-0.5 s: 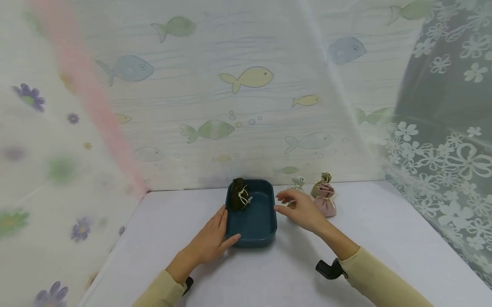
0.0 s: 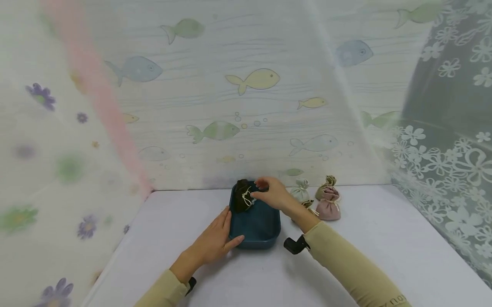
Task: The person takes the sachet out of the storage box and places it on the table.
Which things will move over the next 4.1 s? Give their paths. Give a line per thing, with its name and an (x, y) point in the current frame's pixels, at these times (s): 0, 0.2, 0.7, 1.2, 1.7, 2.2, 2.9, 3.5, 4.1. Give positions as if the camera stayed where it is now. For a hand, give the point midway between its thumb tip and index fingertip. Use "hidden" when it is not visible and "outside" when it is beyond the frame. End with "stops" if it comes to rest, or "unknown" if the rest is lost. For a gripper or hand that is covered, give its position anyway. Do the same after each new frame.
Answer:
dark brown drawstring sachet: (242, 196) (242, 196) (240, 196) (240, 197) (239, 193) (241, 190) (267, 197) (317, 208) (330, 219)
right hand: (251, 188) (248, 187) (243, 193) (242, 194) (242, 189) (245, 188) (271, 198) (322, 209) (333, 220)

